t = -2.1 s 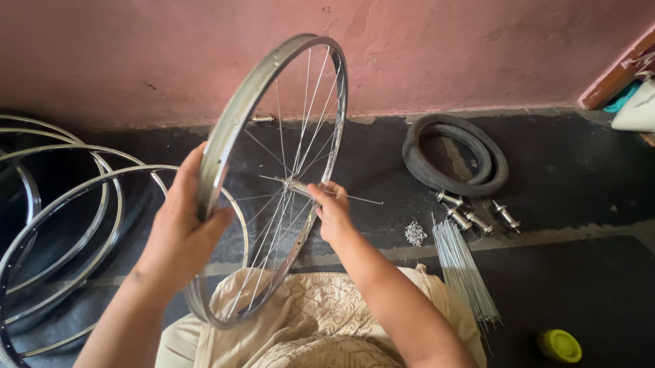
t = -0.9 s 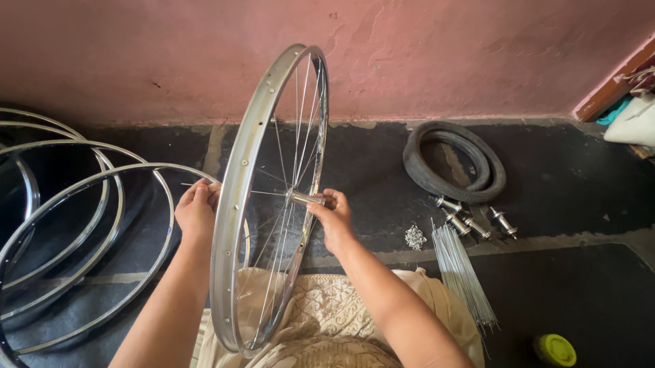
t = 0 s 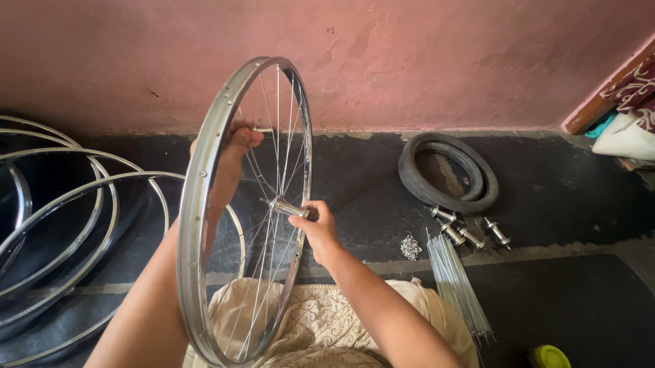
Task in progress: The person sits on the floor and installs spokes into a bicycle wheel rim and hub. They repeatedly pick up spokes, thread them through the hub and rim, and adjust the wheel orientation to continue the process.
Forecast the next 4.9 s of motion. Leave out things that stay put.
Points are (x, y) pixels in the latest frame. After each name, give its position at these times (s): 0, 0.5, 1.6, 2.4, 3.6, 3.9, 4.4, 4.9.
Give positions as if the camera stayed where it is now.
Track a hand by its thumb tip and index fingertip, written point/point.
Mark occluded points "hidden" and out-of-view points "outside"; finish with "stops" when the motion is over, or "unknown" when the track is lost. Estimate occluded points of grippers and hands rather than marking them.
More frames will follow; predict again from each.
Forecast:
silver spoked bicycle wheel: (251, 210) (246, 210) (256, 186) (259, 185) (254, 190) (261, 192) (307, 189) (309, 193)
left hand: (245, 130)/(246, 123) (224, 138)/(240, 134) (209, 262)/(202, 225) (217, 276)/(229, 264) (206, 319)/(222, 282) (215, 314)/(233, 281) (342, 265)/(341, 259) (347, 258)/(362, 254)
right hand: (287, 215)/(300, 200) (284, 216)/(298, 201) (304, 210)/(295, 202) (298, 208)/(290, 191) (421, 250)/(418, 252) (419, 245)/(418, 245) (340, 356)/(343, 349) (346, 334)/(348, 330)

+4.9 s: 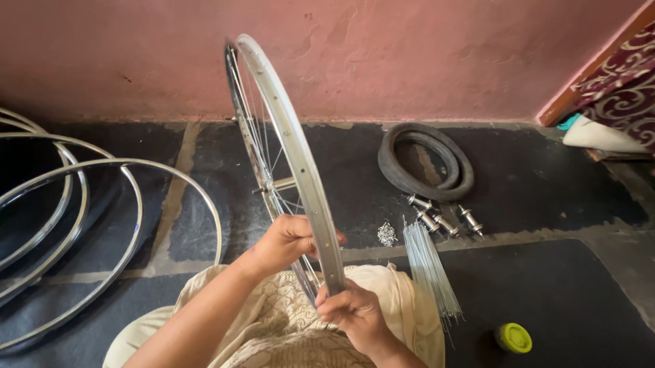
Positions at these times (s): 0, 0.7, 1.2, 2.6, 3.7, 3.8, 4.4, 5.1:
small metal spoke nipple: hidden hidden (349, 250) (335, 255) (338, 252) (337, 252) hidden hidden
left hand: (322, 243)/(337, 239) (329, 255)/(331, 256) (334, 251)/(337, 251) (327, 253)/(335, 255) (337, 247)/(346, 252) (335, 248)/(344, 252) (337, 250)/(347, 255) (331, 254)/(338, 256)
right hand: (321, 318)/(323, 313) (341, 312)/(342, 307) (354, 257)/(356, 248) (339, 272)/(337, 256) (343, 266)/(340, 251) (343, 264)/(341, 251) (350, 282)/(365, 255) (341, 294)/(353, 256)

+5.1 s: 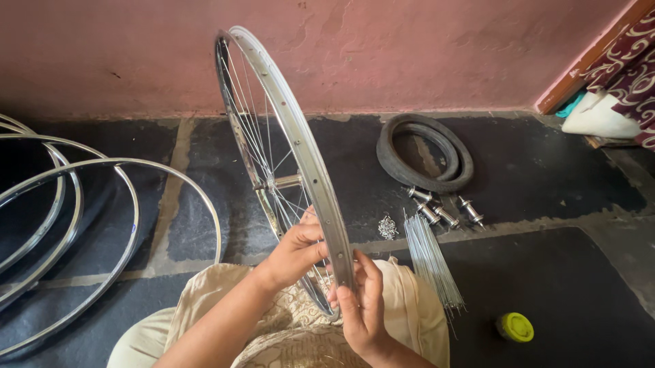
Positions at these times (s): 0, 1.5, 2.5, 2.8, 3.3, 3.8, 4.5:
silver spoked bicycle wheel: (283, 176) (237, 174) (193, 167) (191, 164) (198, 166) stops
thin metal spoke: hidden hidden hidden hidden (429, 225) (324, 218) (315, 222)
left hand: (333, 250)/(339, 252) (216, 249)/(181, 199) (160, 260)/(119, 204) (153, 261)/(112, 198) (134, 254)/(111, 187) (115, 255)/(105, 182) (119, 256)/(102, 185)
right hand: (343, 290)/(355, 252) (227, 354)/(217, 319) (414, 284)/(420, 286) (432, 286)/(432, 291) (425, 265)/(425, 261) (370, 263)/(367, 255) (364, 264)/(359, 256)

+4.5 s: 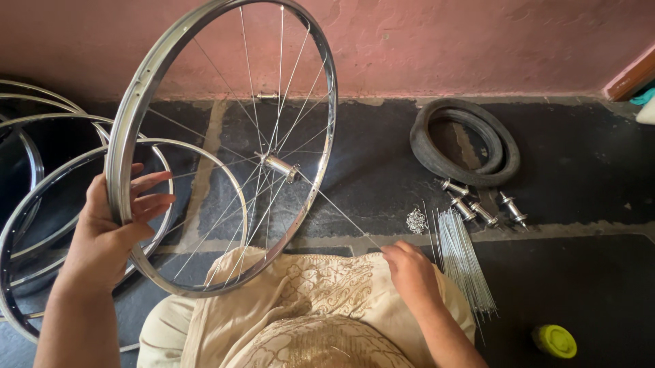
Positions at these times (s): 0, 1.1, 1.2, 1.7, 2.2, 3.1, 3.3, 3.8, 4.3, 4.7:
silver spoked bicycle wheel: (227, 149) (221, 152) (222, 152) (240, 153) (262, 166) (255, 178) (248, 178) (254, 177) (255, 178) (264, 172)
thin metal spoke: (340, 211) (341, 197) (336, 200) (321, 178) (279, 152) (237, 156) (244, 131) (258, 124) (265, 129) (252, 165)
left hand: (151, 234)/(136, 166) (149, 241)/(133, 175) (150, 241)/(134, 174) (176, 243)/(162, 179) (222, 263)/(197, 205) (214, 142)/(214, 136) (216, 105)/(209, 102) (265, 88)/(227, 82) (244, 94)/(256, 80) (199, 177)/(224, 162)
right hand: (388, 258)/(383, 248) (399, 230)/(390, 223) (388, 234)/(380, 227) (373, 205)/(366, 199) (299, 169)/(311, 154) (294, 179)/(317, 154) (292, 180)/(304, 163) (291, 182)/(295, 171) (292, 181)/(296, 171) (304, 177)/(297, 170)

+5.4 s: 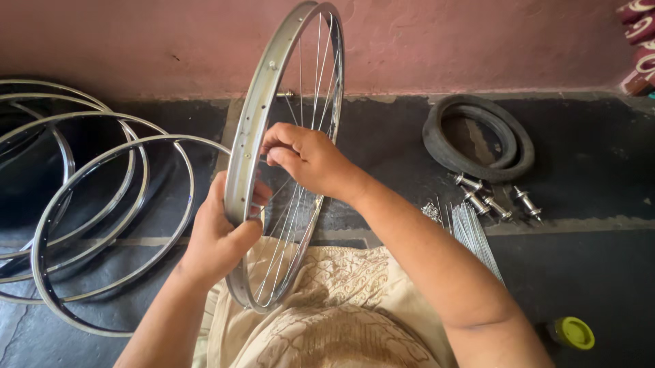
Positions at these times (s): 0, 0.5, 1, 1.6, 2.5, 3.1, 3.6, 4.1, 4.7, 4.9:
silver spoked bicycle wheel: (287, 156) (288, 143) (302, 141) (306, 156) (315, 163) (319, 164) (278, 152) (294, 162) (302, 158) (303, 159)
left hand: (252, 223)/(255, 184) (225, 210)/(237, 147) (218, 207)/(231, 141) (295, 227)/(290, 176) (318, 240)/(316, 178) (317, 245)/(326, 190) (233, 182)/(244, 129) (240, 203)/(265, 143) (243, 219)/(268, 158) (249, 219)/(272, 159)
right hand: (272, 153)/(263, 149) (228, 144)/(258, 134) (243, 148)/(287, 157) (322, 188)/(309, 177) (319, 188)/(316, 172) (323, 191)/(323, 165) (405, 221)/(405, 210) (419, 233)/(423, 216) (428, 212)/(427, 218) (426, 206)/(427, 204)

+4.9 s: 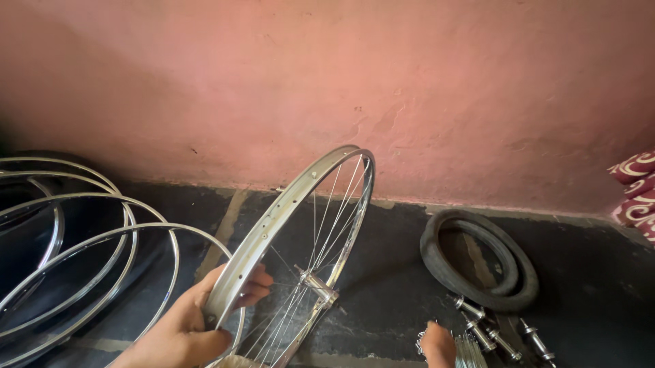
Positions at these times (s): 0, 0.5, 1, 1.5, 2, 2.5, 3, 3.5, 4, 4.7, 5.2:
silver spoked bicycle wheel: (292, 274) (328, 280) (324, 288) (321, 285) (308, 284) (308, 287) (304, 293) (300, 291) (296, 291) (299, 285) (304, 279)
small metal spoke nipple: hidden hidden hidden hidden hidden outside (347, 341) (344, 342) (338, 349) hidden hidden
left hand: (220, 342)/(260, 271) (340, 352)/(337, 292) (355, 335)/(348, 294) (340, 324)/(344, 324) (340, 331)/(351, 330) (344, 335)/(347, 338) (344, 327)/(351, 323) (346, 328)/(353, 325) (339, 336)/(350, 326) (341, 356)/(354, 349) (346, 355)/(355, 357)
right hand: (425, 322)/(426, 320) outside outside outside outside outside (359, 352)/(353, 339) (349, 355)/(346, 345) outside/(340, 357) outside outside

